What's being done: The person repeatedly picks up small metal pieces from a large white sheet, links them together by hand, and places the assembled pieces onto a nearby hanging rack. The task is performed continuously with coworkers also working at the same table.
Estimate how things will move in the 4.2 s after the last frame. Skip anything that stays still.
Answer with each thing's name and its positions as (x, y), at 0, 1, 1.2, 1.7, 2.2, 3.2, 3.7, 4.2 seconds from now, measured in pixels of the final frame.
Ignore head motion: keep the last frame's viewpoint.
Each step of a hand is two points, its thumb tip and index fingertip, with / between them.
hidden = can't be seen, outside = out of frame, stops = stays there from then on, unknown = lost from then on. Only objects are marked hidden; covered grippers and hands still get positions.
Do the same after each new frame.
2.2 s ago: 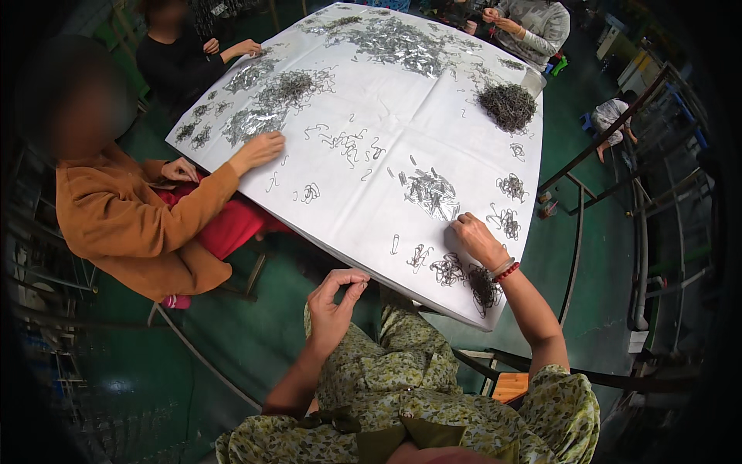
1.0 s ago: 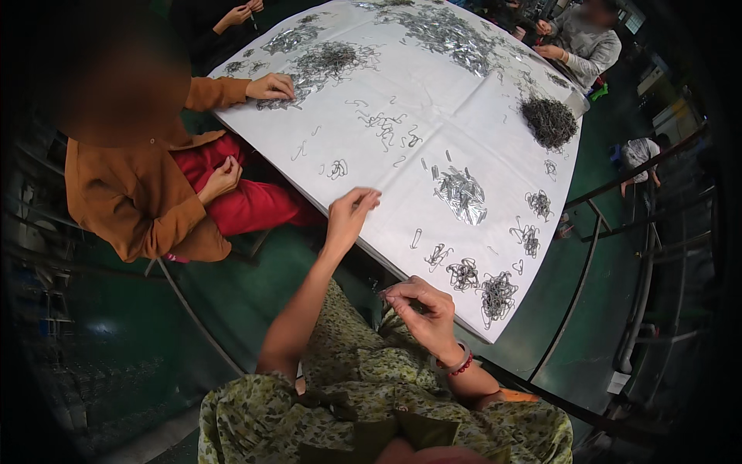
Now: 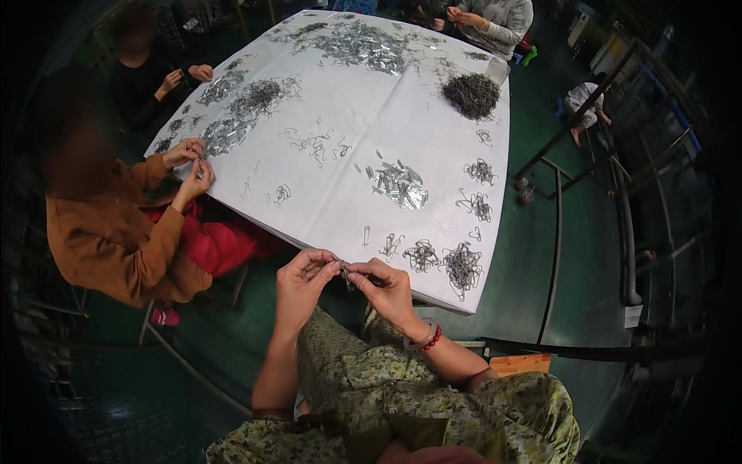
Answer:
chain of metal hooks and clips: (344, 271) (341, 272) (325, 245) (335, 247) (347, 269) (340, 286) (347, 263) (351, 254)
left hand: (335, 261)/(332, 256) (331, 268)/(331, 262) (319, 252)/(315, 247) (331, 254)/(328, 246) (342, 273)/(341, 264) (323, 216)/(323, 212) (339, 269)/(341, 265) (336, 260)/(339, 254)
right hand: (352, 275)/(349, 267) (418, 187)/(416, 182) (419, 187)/(416, 183) (367, 247)/(363, 238) (351, 262)/(350, 257) (349, 286)/(342, 273) (356, 267)/(353, 255) (393, 232)/(395, 212)

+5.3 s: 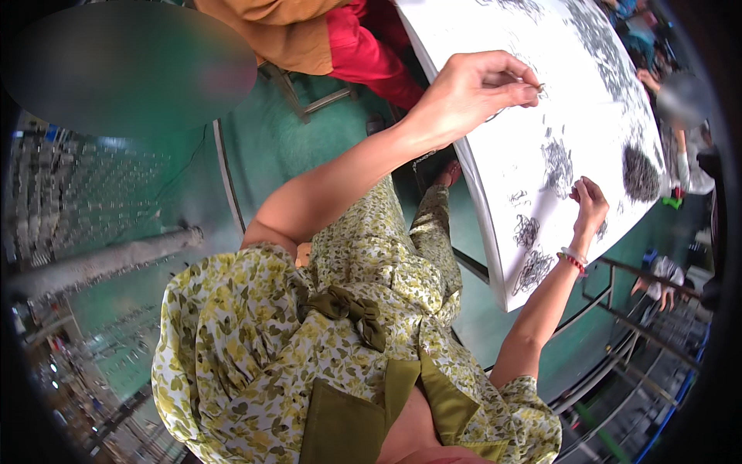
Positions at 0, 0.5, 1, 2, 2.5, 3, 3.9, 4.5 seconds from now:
chain of metal hooks and clips: (492, 118) (440, 139) (507, 141) (497, 177) (460, 192) (420, 223) (169, 384) hidden
left hand: (533, 95)/(532, 87) (550, 77)/(550, 69) (492, 140)/(495, 137) (507, 92)/(506, 90) (533, 168)/(532, 156) (542, 139)/(535, 123) unknown
right hand: (580, 182)/(582, 176) (591, 107)/(591, 93) (525, 138)/(526, 132) (503, 178)/(508, 166) (536, 160)/(542, 144) (549, 123)/(557, 102) (437, 108)/(433, 102) (434, 95)/(427, 91)

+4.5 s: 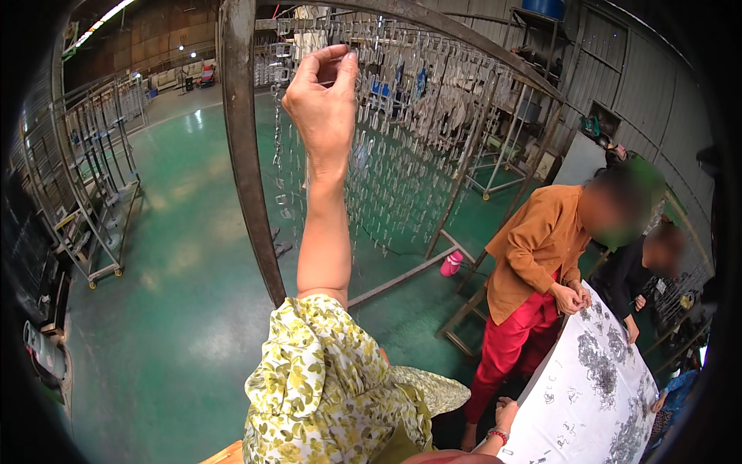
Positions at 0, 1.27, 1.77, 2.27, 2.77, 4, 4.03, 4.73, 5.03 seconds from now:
left hand: (351, 57)/(342, 51) outside outside (410, 136)/(391, 107) (540, 431)/(543, 431) (507, 430)/(506, 431) (507, 431)/(507, 431) (503, 437)/(502, 436) (504, 438)/(504, 436)
right hand: (500, 404)/(500, 399) (502, 403)/(502, 402) (497, 408)/(499, 403) (492, 411)/(497, 408) outside (507, 447)/(511, 446) (507, 447)/(510, 446) (504, 448)/(503, 448) (504, 448)/(503, 448)

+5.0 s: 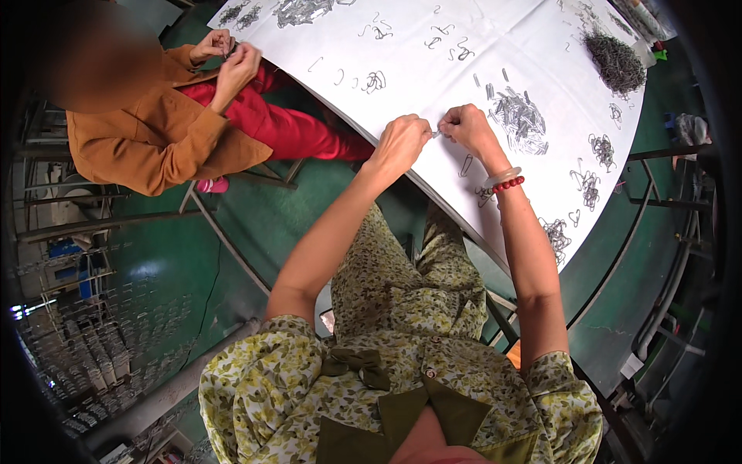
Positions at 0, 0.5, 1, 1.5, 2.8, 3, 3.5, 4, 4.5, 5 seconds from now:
short chain of metal hooks and clips: (436, 133) (441, 130) (446, 134) (446, 136) (450, 132) (449, 136) (448, 134) (457, 132) (449, 119) (502, 140)
left hand: (428, 135)/(425, 132) (432, 136)/(428, 134) (430, 132)/(427, 128) (437, 139)/(434, 138) (430, 121)/(432, 113) (434, 134)/(432, 128) (438, 139)/(434, 136) (436, 143)/(439, 138) (436, 120)/(435, 115) (486, 142)/(496, 134)
right hand: (444, 128)/(443, 126) (445, 128)/(442, 127) (456, 133)/(453, 131) (457, 135)/(454, 133) (457, 131)/(455, 132) (458, 134)/(457, 135) (456, 132)/(456, 134) (459, 133)/(455, 138) (478, 134)/(473, 114) (508, 149)/(507, 144)

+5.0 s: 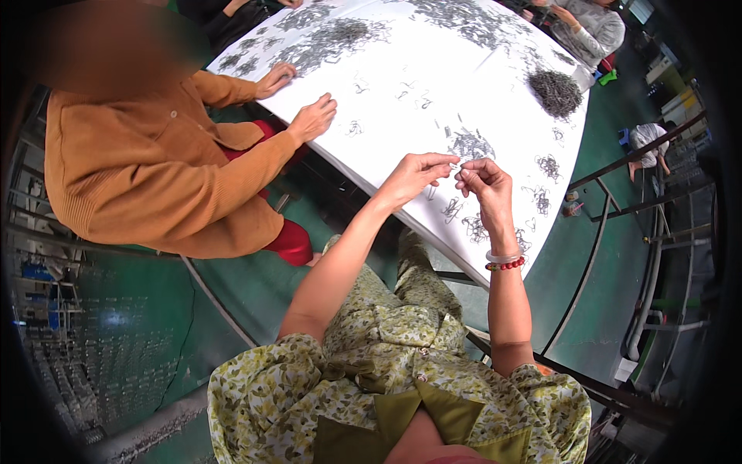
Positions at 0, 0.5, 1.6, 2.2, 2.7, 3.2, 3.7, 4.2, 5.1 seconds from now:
short chain of metal hooks and clips: (459, 165) (443, 196) (443, 222) (436, 224) (425, 265) (426, 268) (426, 250) (429, 241) (457, 194)
left hand: (446, 167)/(454, 161) (438, 196)/(436, 193) (429, 214)/(438, 214) (426, 223)/(422, 218) (431, 236)/(431, 230) (437, 243)/(442, 232) (417, 237)/(423, 228) (421, 237)/(422, 228) (383, 256)/(384, 244)
right hand: (465, 171)/(463, 167) (451, 194)/(449, 193) (454, 215)/(452, 204) (443, 228)/(440, 214) (440, 245)/(433, 243) (449, 246)/(443, 253) (433, 251)/(424, 256) (434, 242)/(428, 256) (464, 202)/(454, 198)

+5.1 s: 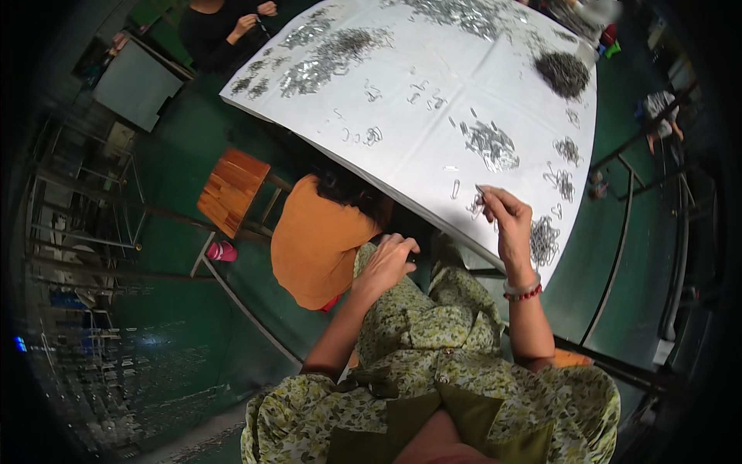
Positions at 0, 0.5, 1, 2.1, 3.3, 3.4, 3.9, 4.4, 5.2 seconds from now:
short chain of metal hooks and clips: (480, 190) (466, 207) (484, 223) (567, 211) (508, 226) (506, 224) (502, 212) (475, 218) (459, 225)
tangled clump of dark wire hooks: (351, 42) (351, 42) (351, 42) (340, 12) (421, 103) stops
left hand: (415, 259)/(415, 247) (460, 206)/(458, 200) (472, 220)/(483, 200) (351, 18)/(339, 15) (435, 119)/(430, 110) (459, 139)/(448, 135) (448, 144)/(447, 144) (463, 197)/(464, 195) (454, 216)/(456, 214)
right hand: (488, 198)/(478, 195) (469, 212)/(465, 210) (490, 231)/(483, 230) (574, 197)/(575, 205) (512, 224)/(512, 219) (511, 221)/(511, 215) (507, 211)/(509, 196) (483, 219)/(484, 206) (466, 229)/(467, 210)

